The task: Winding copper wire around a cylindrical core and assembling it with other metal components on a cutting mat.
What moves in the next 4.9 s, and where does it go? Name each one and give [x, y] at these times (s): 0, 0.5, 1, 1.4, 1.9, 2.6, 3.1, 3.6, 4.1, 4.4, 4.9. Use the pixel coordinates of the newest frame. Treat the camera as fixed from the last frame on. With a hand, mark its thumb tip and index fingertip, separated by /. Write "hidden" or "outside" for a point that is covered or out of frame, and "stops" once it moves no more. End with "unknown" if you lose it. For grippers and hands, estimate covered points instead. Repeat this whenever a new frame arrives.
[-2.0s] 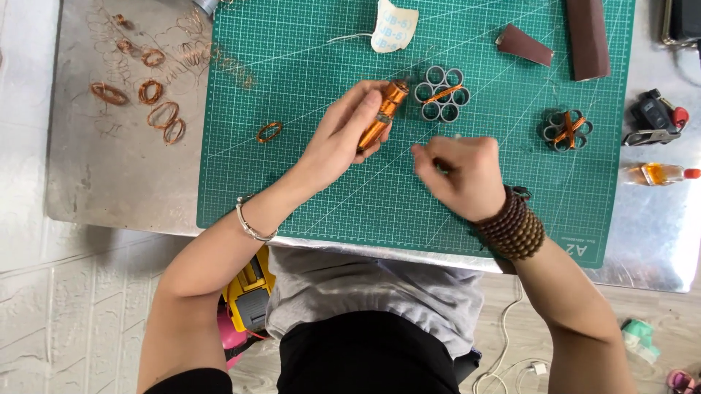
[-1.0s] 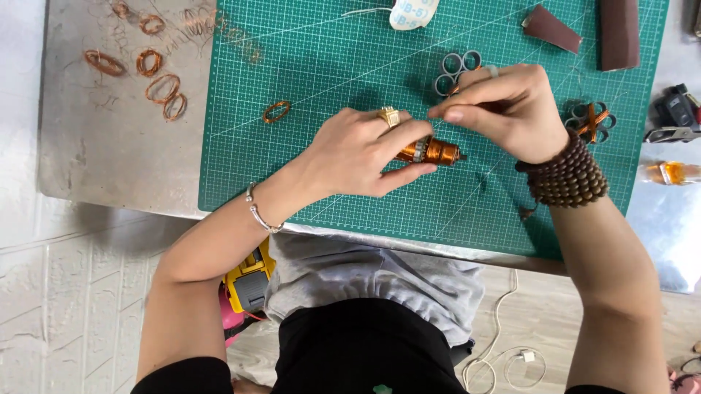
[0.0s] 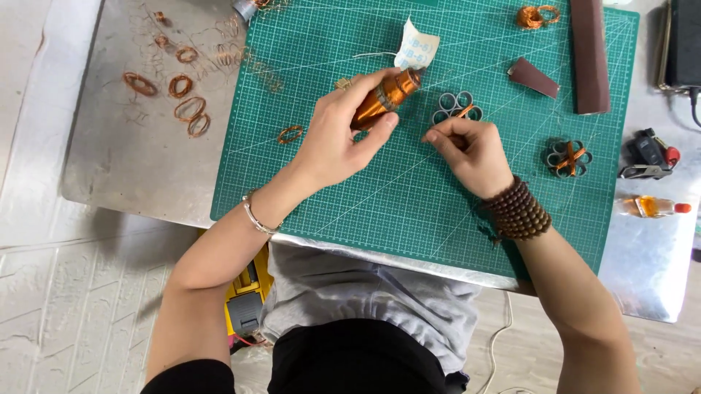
copper-wire-wound cylindrical core: [382, 100] [416, 142] [412, 123] [420, 153] [426, 141] [429, 158] [416, 120] [425, 155] [417, 120] [425, 154] [420, 129]
left hand: [397, 115]/[401, 76] [407, 150]/[415, 128] [412, 138]/[422, 103] [417, 157]/[427, 135] [414, 148]/[431, 126] [417, 160]/[437, 143] [409, 132]/[420, 105] [417, 162]/[423, 140] [406, 128]/[414, 102] [421, 159]/[424, 140] [411, 138]/[425, 112]
right hand: [429, 135]/[424, 143] [432, 106]/[437, 108] [431, 145]/[422, 148] [440, 125]/[431, 126] [428, 152]/[423, 162] [440, 132]/[435, 142] [439, 151]/[437, 160] [440, 118]/[442, 118] [422, 156]/[418, 160] [439, 123]/[443, 123] [431, 161]/[427, 172]

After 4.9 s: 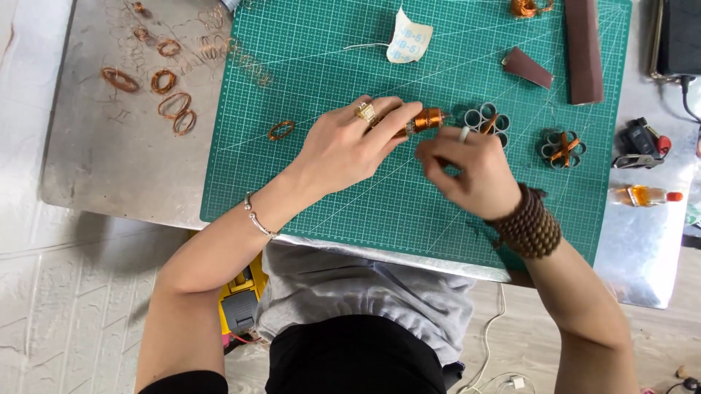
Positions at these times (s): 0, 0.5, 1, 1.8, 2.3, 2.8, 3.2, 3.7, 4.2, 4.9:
copper-wire-wound cylindrical core: [414, 124] [422, 154] [417, 155] [420, 157] [419, 162] [412, 138] [415, 153] [423, 162] [425, 169] [422, 155]
left hand: [405, 134]/[419, 107] [410, 159]/[428, 138] [412, 166]/[427, 134] [409, 162]/[423, 143] [409, 171]/[416, 147] [412, 152]/[421, 117] [412, 155]/[419, 137] [417, 169]/[427, 143] [420, 178]/[425, 151] [419, 160]/[419, 138]
right hand: [426, 156]/[422, 168] [435, 126]/[424, 132] [430, 131]/[424, 140] [433, 117]/[422, 122] [452, 95]/[448, 101] [426, 143]/[420, 144] [430, 139]/[427, 140] [435, 117]/[428, 122] [433, 101]/[434, 105] [436, 129]/[438, 125]

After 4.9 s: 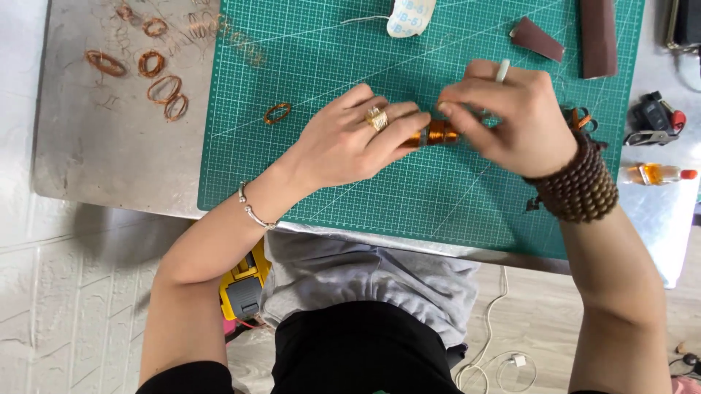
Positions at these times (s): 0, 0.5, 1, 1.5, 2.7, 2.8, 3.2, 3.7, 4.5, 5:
copper-wire-wound cylindrical core: [424, 135] [418, 111] [407, 95] [399, 95] [390, 92] [383, 83] [383, 79] [367, 66] [371, 82] [382, 79]
left hand: [421, 141]/[421, 117] [419, 120]/[414, 92] [411, 110]/[413, 70] [415, 108]/[413, 81] [384, 89]/[406, 70] [375, 77]/[397, 59] [388, 83]/[407, 63] [370, 67]/[376, 78] [385, 83]/[396, 79] [383, 69]/[402, 75]
right hand: [439, 106]/[441, 102] [437, 131]/[431, 147] [434, 153]/[430, 170] [430, 120]/[437, 104] [450, 132]/[460, 176] [447, 135]/[457, 178] [451, 140]/[467, 182] [500, 119]/[480, 146] [394, 107]/[382, 101] [406, 108]/[429, 125]

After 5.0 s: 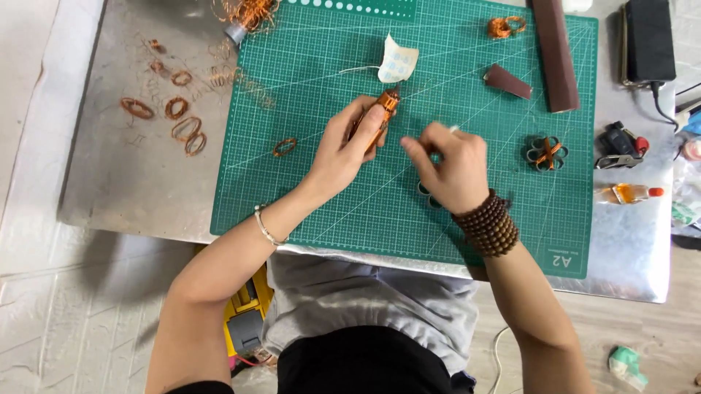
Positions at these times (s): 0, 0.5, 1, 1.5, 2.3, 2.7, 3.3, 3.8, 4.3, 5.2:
copper-wire-wound cylindrical core: [379, 119] [391, 124] [397, 137] [406, 152] [382, 124] [377, 120] [355, 100] [366, 116] [381, 137] [385, 134]
left hand: [379, 111]/[396, 116] [394, 119]/[413, 115] [391, 127]/[417, 119] [399, 145]/[417, 129] [382, 117]/[391, 117] [391, 124]/[391, 122] [365, 102]/[371, 87] [380, 118]/[381, 96] [400, 146]/[397, 114] [396, 134]/[388, 118]
right hand: [401, 143]/[422, 157] [435, 131]/[420, 104] [411, 138]/[423, 172] [420, 129]/[429, 161] [409, 150]/[406, 130] [414, 153]/[409, 130] [424, 168]/[417, 160] [424, 179]/[448, 124] [407, 134]/[399, 142] [452, 168]/[446, 171]

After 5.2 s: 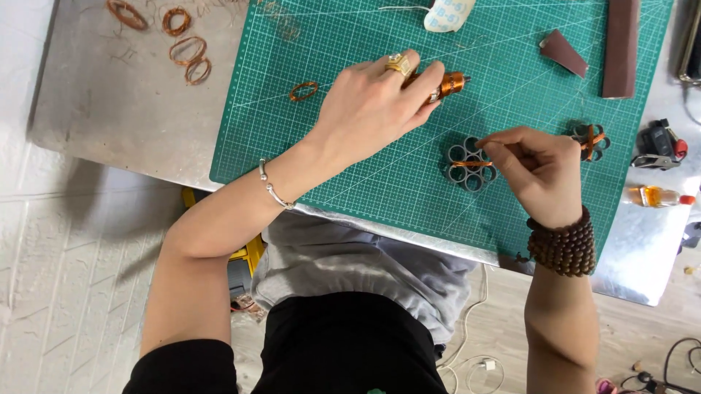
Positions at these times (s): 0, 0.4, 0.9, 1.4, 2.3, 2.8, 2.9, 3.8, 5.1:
copper-wire-wound cylindrical core: [435, 90] [439, 109] [423, 52] [452, 113] outside [364, 65] [369, 69] [371, 90] [371, 90]
grey ring cluster with one copper band: [470, 164] [470, 164] [470, 164] [470, 164] [470, 164] [492, 187] [517, 191] [519, 197] [448, 166]
left hand: [435, 93]/[432, 71] [429, 108]/[435, 94] [434, 70]/[433, 50] [442, 124]/[440, 141] outside [373, 62]/[355, 49] [374, 69]/[354, 54] [493, 194]/[511, 167] [419, 173]/[428, 147]
right hand: [489, 143]/[480, 145] [493, 122]/[490, 126] [504, 125]/[491, 130] [549, 91]/[542, 95] [534, 163]/[549, 151] [490, 200]/[522, 144] [503, 210]/[516, 166] [548, 183]/[549, 150] [499, 158]/[486, 162]

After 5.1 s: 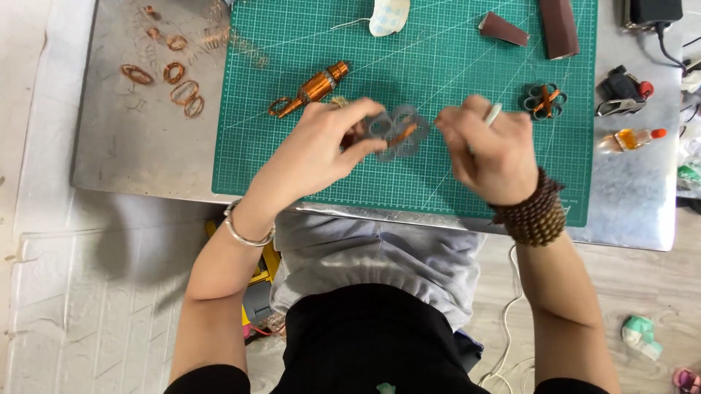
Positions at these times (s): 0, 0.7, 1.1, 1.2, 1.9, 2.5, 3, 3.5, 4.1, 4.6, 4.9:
grey ring cluster with one copper band: [398, 132] [369, 90] [371, 113] [371, 96] [385, 41] [392, 86] [417, 49] [413, 7] [391, 54] [403, 81] [436, 31]
left hand: [380, 146]/[383, 123] [356, 102]/[370, 79] [358, 122]/[368, 102] [360, 108]/[372, 86] [373, 60]/[378, 28] [379, 90]/[393, 73] [406, 66]/[403, 40] [405, 37]/[391, 13] [384, 67]/[396, 33] [386, 80]/[402, 51] [414, 46]/[419, 14]
right hand: [447, 120]/[439, 127] [398, 121]/[393, 127] [402, 78]/[399, 86] [407, 69]/[402, 81] [395, 89]/[394, 93] [413, 72]/[408, 81] [410, 83]/[399, 81] [406, 83]/[395, 86] [427, 70]/[423, 73] [445, 52]/[438, 62] [437, 49]/[444, 72]

